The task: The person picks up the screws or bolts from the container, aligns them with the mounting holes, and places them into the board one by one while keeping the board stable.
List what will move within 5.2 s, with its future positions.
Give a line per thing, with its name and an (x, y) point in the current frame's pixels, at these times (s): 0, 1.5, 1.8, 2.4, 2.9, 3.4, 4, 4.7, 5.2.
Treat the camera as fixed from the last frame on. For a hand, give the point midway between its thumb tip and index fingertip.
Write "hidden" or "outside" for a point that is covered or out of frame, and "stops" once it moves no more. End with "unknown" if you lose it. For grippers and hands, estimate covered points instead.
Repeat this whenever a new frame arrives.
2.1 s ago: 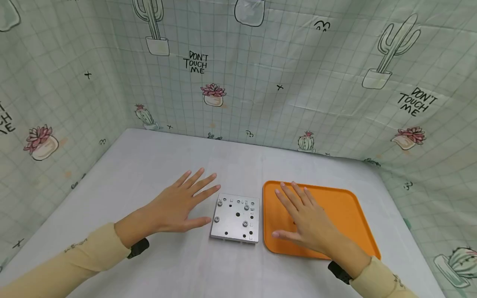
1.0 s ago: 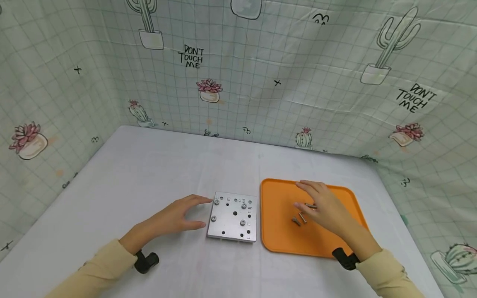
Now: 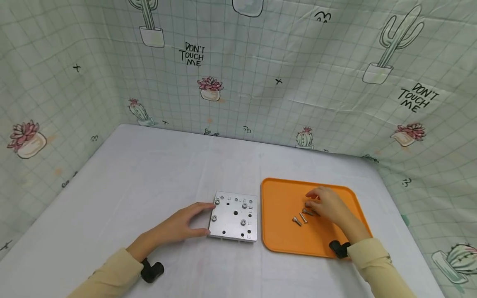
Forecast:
silver socket-head screw: hidden (309, 204) (307, 200) (280, 199) (260, 197) (253, 197) stops
right hand: (306, 199) (309, 201) (307, 199) (280, 196) (262, 194) (255, 193) (252, 198) (255, 200) (275, 190)

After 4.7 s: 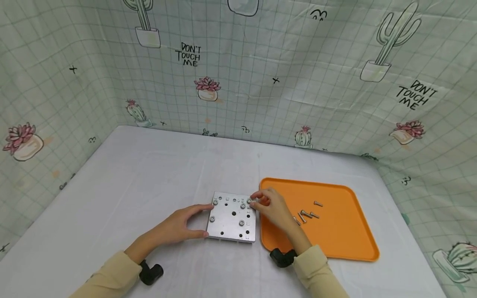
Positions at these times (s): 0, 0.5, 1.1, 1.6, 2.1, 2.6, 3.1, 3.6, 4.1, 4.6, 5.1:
silver socket-head screw: (306, 214) (306, 214) (306, 214) (305, 214) (303, 214) (303, 215) (303, 213) (298, 209) (277, 209) (259, 211) (249, 211)
right hand: (253, 200) (273, 190) (305, 196) (303, 209) (301, 212) (303, 214) (304, 211) (299, 207) (279, 208) (262, 209) (253, 210)

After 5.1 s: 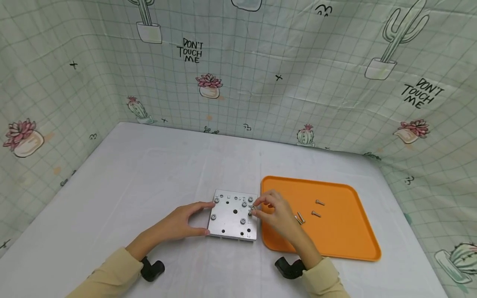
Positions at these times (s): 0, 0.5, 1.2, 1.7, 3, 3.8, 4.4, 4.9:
right hand: (255, 209) (253, 210) (252, 213) (254, 212) (298, 203) (294, 217) (296, 218) (295, 213)

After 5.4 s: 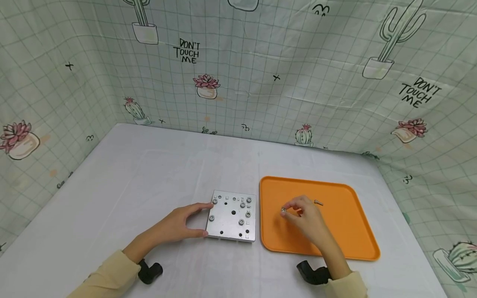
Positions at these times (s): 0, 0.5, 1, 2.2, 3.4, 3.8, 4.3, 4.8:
silver socket-head screw: (284, 212) (265, 217) (248, 226) (247, 230) stops
right hand: (283, 211) (265, 216) (248, 223) (248, 230) (287, 208) (302, 205) (306, 217) (306, 221)

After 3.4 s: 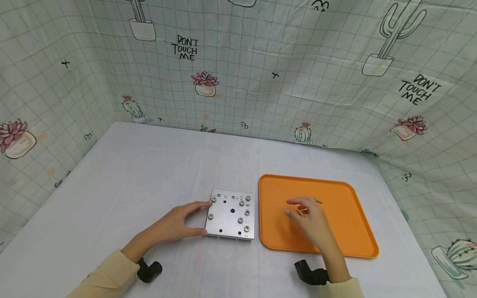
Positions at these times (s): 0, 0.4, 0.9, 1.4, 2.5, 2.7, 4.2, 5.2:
long thin silver screw: (301, 214) (301, 214) (301, 214) (302, 215) (300, 211) (297, 211) (243, 228) (240, 229)
right hand: (286, 206) (301, 203) (305, 215) (305, 219) (306, 214) (302, 211) (247, 226) (242, 230)

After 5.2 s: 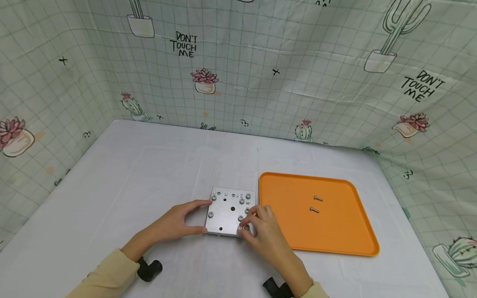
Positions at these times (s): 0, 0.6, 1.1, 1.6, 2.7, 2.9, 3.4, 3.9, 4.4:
silver socket-head screw: (314, 210) (314, 210) hidden hidden (313, 209) (313, 209) (312, 209) (309, 207) (301, 200)
right hand: (242, 229) (245, 225) (275, 204) (306, 199) (312, 209) (312, 209) (311, 209) (311, 205) (302, 199)

